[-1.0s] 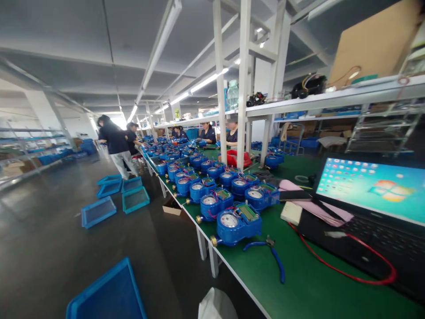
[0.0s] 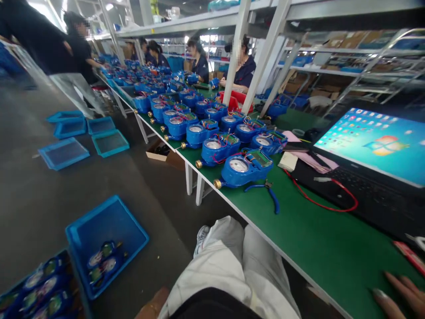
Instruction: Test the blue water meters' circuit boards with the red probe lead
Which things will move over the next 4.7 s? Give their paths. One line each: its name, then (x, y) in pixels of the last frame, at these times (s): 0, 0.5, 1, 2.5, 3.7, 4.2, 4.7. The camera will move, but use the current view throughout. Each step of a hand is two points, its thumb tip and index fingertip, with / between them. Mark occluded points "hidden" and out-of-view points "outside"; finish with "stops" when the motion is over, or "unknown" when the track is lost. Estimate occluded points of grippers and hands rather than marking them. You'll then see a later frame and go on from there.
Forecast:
blue-handled cutting pliers: (268, 190) (268, 190) (268, 190) (323, 199) (333, 217) (296, 176) (314, 175)
blue water meter: (245, 168) (245, 168) (245, 168) (274, 187) (271, 187) (273, 188) (275, 187)

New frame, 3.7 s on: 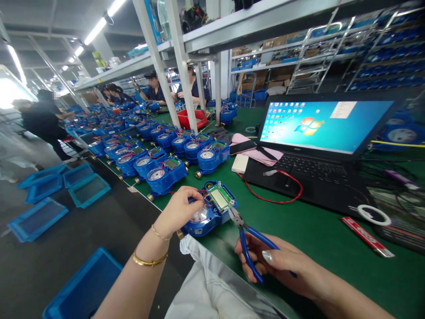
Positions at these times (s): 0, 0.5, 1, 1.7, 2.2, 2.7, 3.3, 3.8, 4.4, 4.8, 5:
blue-handled cutting pliers: (247, 236) (228, 192) (239, 187) (233, 193) (250, 197) (208, 231) (208, 228) (209, 225) (246, 167) (234, 163) (235, 160)
left hand: (201, 203)/(203, 204) (202, 200)/(203, 205) (203, 201)/(205, 206) (197, 194)/(202, 197) (198, 200)/(198, 199) (197, 199)/(197, 200) (197, 200)/(198, 199) (194, 198)/(193, 196) (200, 205)/(195, 180) (203, 149)/(200, 151) (206, 148)/(203, 148)
right hand: (263, 257)/(240, 252) (220, 211)/(231, 191) (221, 205)/(237, 185) (221, 208)/(234, 188) (228, 212)/(233, 196) (203, 231)/(204, 245) (206, 227)/(203, 240) (209, 236)/(206, 244) (242, 166)/(238, 173) (231, 158)/(228, 165) (233, 156)/(229, 165)

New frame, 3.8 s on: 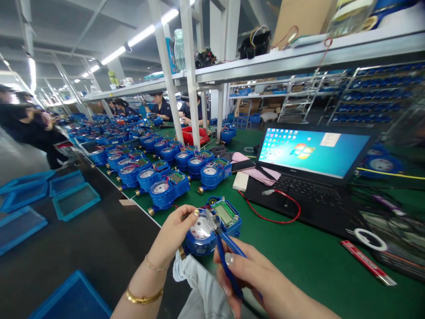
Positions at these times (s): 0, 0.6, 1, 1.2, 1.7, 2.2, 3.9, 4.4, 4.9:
blue-handled cutting pliers: (221, 240) (252, 185) (240, 179) (241, 177) (239, 180) (226, 177) (224, 172) (236, 191) (248, 211)
left hand: (202, 213)/(200, 211) (207, 220)/(201, 194) (208, 165)/(205, 166) (211, 163)/(208, 164) (212, 163)/(209, 163) (211, 158)/(208, 157) (210, 163)/(207, 162) (140, 199)/(145, 208) (200, 253)/(198, 211)
right hand: (225, 251)/(217, 262) (249, 184)/(243, 190) (237, 175)/(234, 182) (239, 174)/(234, 181) (236, 177)/(233, 185) (227, 171)/(221, 180) (223, 170)/(220, 176) unknown

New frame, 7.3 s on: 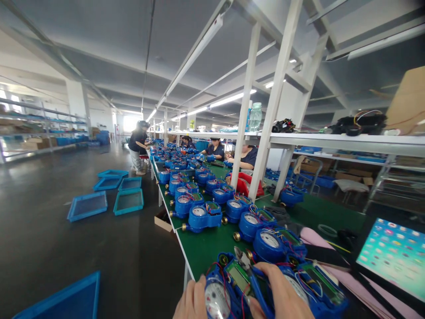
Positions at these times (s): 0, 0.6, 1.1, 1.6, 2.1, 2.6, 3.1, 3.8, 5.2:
blue-handled cutting pliers: hidden hidden (250, 268) (262, 266) (268, 267) (263, 270) (287, 277) (257, 300) (262, 312)

